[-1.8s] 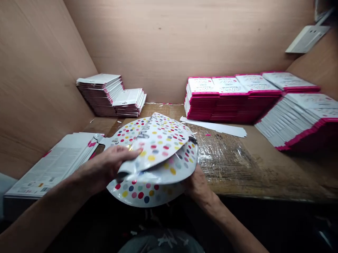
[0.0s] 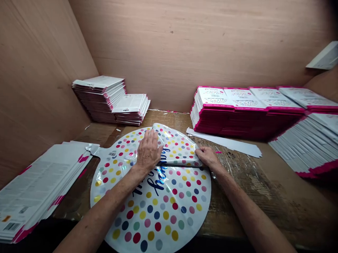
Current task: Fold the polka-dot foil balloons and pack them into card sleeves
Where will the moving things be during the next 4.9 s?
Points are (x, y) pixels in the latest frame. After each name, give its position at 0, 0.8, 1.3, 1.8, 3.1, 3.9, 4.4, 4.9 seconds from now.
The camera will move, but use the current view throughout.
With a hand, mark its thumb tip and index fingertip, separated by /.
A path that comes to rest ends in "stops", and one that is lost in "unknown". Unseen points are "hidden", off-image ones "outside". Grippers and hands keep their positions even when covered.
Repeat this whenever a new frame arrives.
polka-dot foil balloon: (175, 148) (175, 152) (179, 177) (151, 165) (154, 164) (148, 196) (176, 195) (179, 193)
left hand: (162, 145)/(157, 133) (162, 133)/(157, 129) (163, 185)/(171, 177) (132, 179)/(133, 177) (141, 167)/(137, 162) (143, 169)/(139, 163) (60, 184)/(61, 189) (58, 179)/(50, 192)
right hand: (198, 152)/(200, 158) (197, 167)/(193, 169) (172, 212)/(171, 182) (166, 164)/(165, 167) (161, 154)/(165, 158) (146, 180)/(152, 182) (175, 181)/(183, 186) (178, 179)/(183, 183)

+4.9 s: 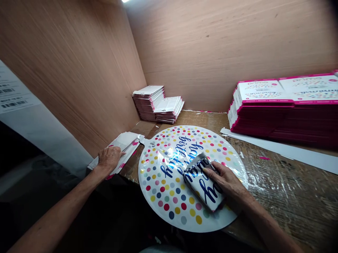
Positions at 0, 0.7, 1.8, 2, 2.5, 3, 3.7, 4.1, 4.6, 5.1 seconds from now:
polka-dot foil balloon: (204, 183) (210, 194) (197, 175) (199, 175) (188, 184) hidden hidden hidden hidden hidden
white and pink card sleeve: (114, 153) (181, 152) (186, 142) (185, 141) (185, 149) (184, 157) (205, 183) (204, 182) (214, 187) (210, 181)
left hand: (123, 151)/(119, 157) (185, 161)/(181, 156) (188, 158)/(168, 141) (191, 159)/(182, 147) unknown
right hand: (204, 169)/(210, 176) (206, 177)/(211, 183) (202, 156)/(204, 157) (204, 156)/(204, 156) (197, 193)/(186, 178) (184, 185)/(176, 174) (211, 199)/(207, 196) (204, 195)/(206, 194) (238, 249)/(236, 232) (227, 225)/(222, 214)

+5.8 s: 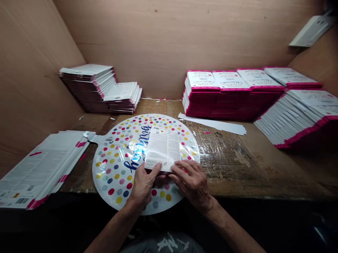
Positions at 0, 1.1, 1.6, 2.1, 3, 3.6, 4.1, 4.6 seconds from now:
white and pink card sleeve: (163, 150) (119, 92) stops
polka-dot foil balloon: (138, 155) (138, 155) (155, 155) (154, 159) (146, 158) (153, 160) (150, 148) (150, 161)
left hand: (164, 162)/(161, 161) (81, 97)/(86, 104) (95, 169)/(95, 174) (102, 166)/(100, 178) (132, 194)/(121, 199) (143, 198)/(128, 215) (123, 158)/(102, 190) (127, 211)/(105, 232)
right hand: (172, 173)/(171, 169) (130, 178)/(129, 181) (90, 154)/(91, 152) (96, 153)/(103, 150) (160, 143)/(164, 150) (163, 155)/(160, 150) (168, 183)/(176, 156) (190, 169)/(194, 165)

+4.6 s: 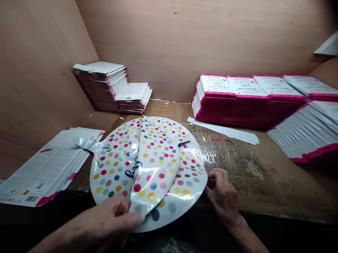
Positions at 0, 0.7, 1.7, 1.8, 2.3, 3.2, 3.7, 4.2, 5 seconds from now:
polka-dot foil balloon: (161, 165) (164, 133) (161, 134) (161, 134) (164, 138) (190, 153) (164, 172) (156, 149) (150, 141)
left hand: (141, 219)/(118, 239) (143, 144)/(142, 143) (154, 144)/(145, 133) (154, 144)/(145, 133) (151, 138)/(147, 133) (173, 167)/(171, 175) (137, 177)/(142, 169) (142, 160)/(139, 157) (138, 153)/(140, 153)
right hand: (201, 176)/(206, 173) (178, 128)/(183, 133) (175, 147)/(165, 136) (176, 146)/(166, 136) (186, 142)/(178, 140) (195, 185)/(198, 167) (178, 185)/(167, 175) (159, 151)/(163, 143) (162, 145)/(159, 150)

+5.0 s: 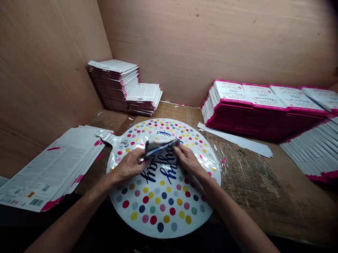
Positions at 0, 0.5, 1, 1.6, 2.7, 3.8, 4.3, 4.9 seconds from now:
polka-dot foil balloon: (161, 145) (161, 150) (162, 178) (191, 193) (174, 179) (161, 162) (170, 188) hidden
white and pink card sleeve: (48, 167) (48, 167) (48, 167) (53, 163) (145, 145) (143, 137) (151, 147) (164, 163)
left hand: (150, 158)/(151, 158) (152, 149)/(146, 146) (154, 156)/(153, 153) (81, 161)/(76, 168) (151, 161)/(151, 160) (149, 151)/(144, 148) unknown
right hand: (175, 151)/(170, 155) (160, 143)/(162, 140) (156, 161)/(161, 163) (183, 171)/(188, 177) (169, 163)/(169, 165) (159, 173)/(165, 147) (179, 199)/(167, 188) (173, 206)/(162, 195)

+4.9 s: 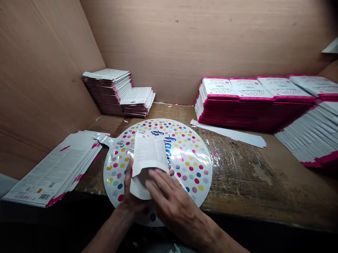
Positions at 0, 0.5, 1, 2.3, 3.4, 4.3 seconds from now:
white and pink card sleeve: (149, 158) (180, 166) (192, 165) (199, 175) (178, 149) (131, 93)
left hand: (134, 159)/(161, 163) (171, 170)/(156, 179) (182, 169)/(177, 166) (193, 198)/(193, 188) (178, 168)/(174, 165) (123, 106)/(120, 109)
right hand: (158, 195)/(148, 186) (201, 188)/(196, 191) (195, 179)/(192, 178) (208, 211)/(201, 202) (178, 175)/(180, 174) (179, 152)/(179, 154)

